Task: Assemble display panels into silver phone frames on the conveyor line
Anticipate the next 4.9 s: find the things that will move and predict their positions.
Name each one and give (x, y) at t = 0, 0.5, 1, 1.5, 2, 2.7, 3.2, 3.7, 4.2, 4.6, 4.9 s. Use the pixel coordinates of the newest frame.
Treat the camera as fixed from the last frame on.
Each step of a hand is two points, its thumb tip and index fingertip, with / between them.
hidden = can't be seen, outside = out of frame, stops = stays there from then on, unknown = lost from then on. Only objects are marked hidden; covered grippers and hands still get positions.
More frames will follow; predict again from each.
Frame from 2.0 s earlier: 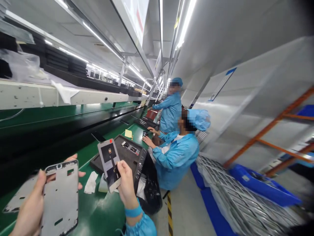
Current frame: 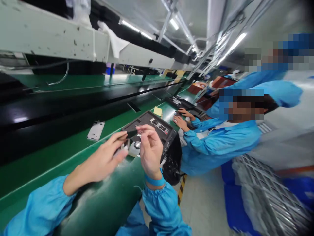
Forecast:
silver phone frame: (123, 146) (88, 143) (91, 171) (94, 174) (100, 161) (95, 143) (99, 142) (99, 145) (97, 143) (108, 165) (113, 170)
phone display panel: (130, 134) (95, 110) (114, 136) (140, 144) (143, 152) (114, 154) (110, 142) (104, 146) (98, 142) (108, 165) (113, 170)
clear film with red tab: (140, 132) (108, 163) hidden hidden hidden hidden hidden hidden hidden hidden hidden
left hand: (125, 150)/(129, 136) (73, 110)/(100, 111) (80, 129)/(114, 129) (76, 129)/(121, 130) (75, 126)/(104, 119) (71, 121)/(85, 112) (91, 124)/(93, 115) (101, 132)/(99, 121) (86, 121)/(100, 115) (109, 133)/(126, 142) (114, 142)/(128, 147)
right hand: (144, 135)/(142, 140) (107, 163)/(108, 165) (138, 149)/(116, 147) (150, 154)/(125, 146) (137, 183)/(133, 149) (122, 178)/(117, 151) (110, 167)/(110, 136) (104, 169)/(109, 136) (98, 163)/(99, 140) (130, 138)/(120, 160) (126, 143)/(123, 162)

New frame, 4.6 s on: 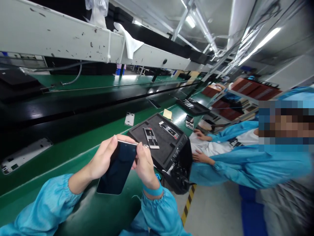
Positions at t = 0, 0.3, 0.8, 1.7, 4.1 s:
silver phone frame: (117, 167) (121, 172) (119, 163) (101, 141) (134, 110)
silver phone frame: (130, 119) (130, 119) (130, 119) (130, 119) (151, 106)
phone display panel: (117, 167) (121, 172) (119, 163) (101, 141) (134, 110)
left hand: (119, 135)/(136, 145) (124, 144)/(138, 149) (119, 127)/(128, 136) (72, 112)/(93, 113) (152, 110)/(149, 106)
right hand: (140, 141)/(128, 162) (136, 146)/(132, 164) (136, 142)/(128, 158) (107, 172)/(102, 176) (152, 149)/(158, 138)

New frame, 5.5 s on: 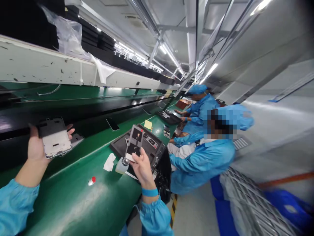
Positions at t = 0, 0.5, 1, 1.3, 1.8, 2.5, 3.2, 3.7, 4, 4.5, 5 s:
silver phone frame: (55, 137) (91, 173) (103, 180) (109, 183) (108, 183) (73, 147) (93, 158) (86, 154) (81, 153) (79, 153) (84, 168)
phone display panel: (134, 144) (114, 157) (118, 160) (122, 165) (113, 164) (76, 138) (100, 157) (112, 164) (91, 179) (83, 178) (82, 170)
clear film with red tab: (142, 131) (119, 138) (123, 147) (127, 154) (126, 154) (93, 180) stops
left hand: (31, 123)/(65, 121) (86, 184)/(108, 166) unknown
right hand: (132, 154)/(134, 148) (114, 165)/(111, 157) (135, 158)/(124, 149) (126, 158)/(124, 159) (127, 155)/(126, 159) (90, 179)/(97, 184) (113, 155)/(102, 156) (117, 176)/(113, 158) (102, 198)/(107, 164) (99, 197)/(101, 166) (85, 199)/(98, 162)

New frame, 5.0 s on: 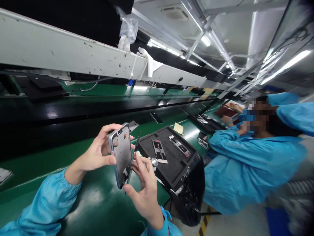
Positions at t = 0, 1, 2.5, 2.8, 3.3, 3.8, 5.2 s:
silver phone frame: (122, 155) (118, 153) (113, 154) (113, 151) (110, 140) (124, 127) (143, 119)
silver phone frame: (133, 126) (133, 126) (133, 126) (133, 126) (133, 126) (133, 126) (169, 116)
phone display panel: (134, 154) (119, 154) (113, 154) (113, 151) (110, 140) (124, 127) (143, 119)
left hand: (119, 160)/(121, 128) (113, 132)/(125, 128) (100, 121)/(112, 120) (98, 120)/(110, 121) (97, 117)/(109, 117) (122, 111)/(117, 112) (151, 109)/(146, 104)
right hand: (122, 183)/(134, 152) (119, 172)/(127, 148) (120, 175)/(122, 194) (119, 179)/(109, 192) (148, 168)/(128, 182) (161, 147)/(162, 143) (155, 151)/(161, 146)

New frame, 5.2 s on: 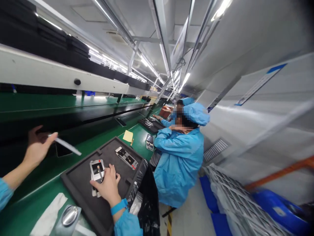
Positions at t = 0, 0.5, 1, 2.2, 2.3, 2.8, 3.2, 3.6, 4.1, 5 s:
silver phone frame: (65, 144) (48, 172) outside (26, 197) (20, 204) (31, 193) (22, 161) (20, 170) outside outside
phone display panel: (98, 176) (98, 173) hidden hidden hidden outside hidden hidden hidden hidden
clear film with red tab: (100, 162) hidden hidden outside outside outside outside outside outside outside
right hand: (91, 183)/(102, 171) (97, 169)/(104, 165) unknown

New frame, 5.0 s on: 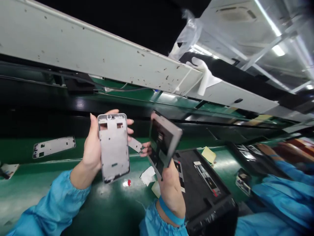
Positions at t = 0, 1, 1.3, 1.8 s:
silver phone frame: (114, 147) (108, 137) (119, 141) hidden
phone display panel: hidden (129, 151) (124, 137) (119, 143)
left hand: (92, 112)/(119, 112) (88, 110)/(102, 103) (114, 122)/(116, 113) unknown

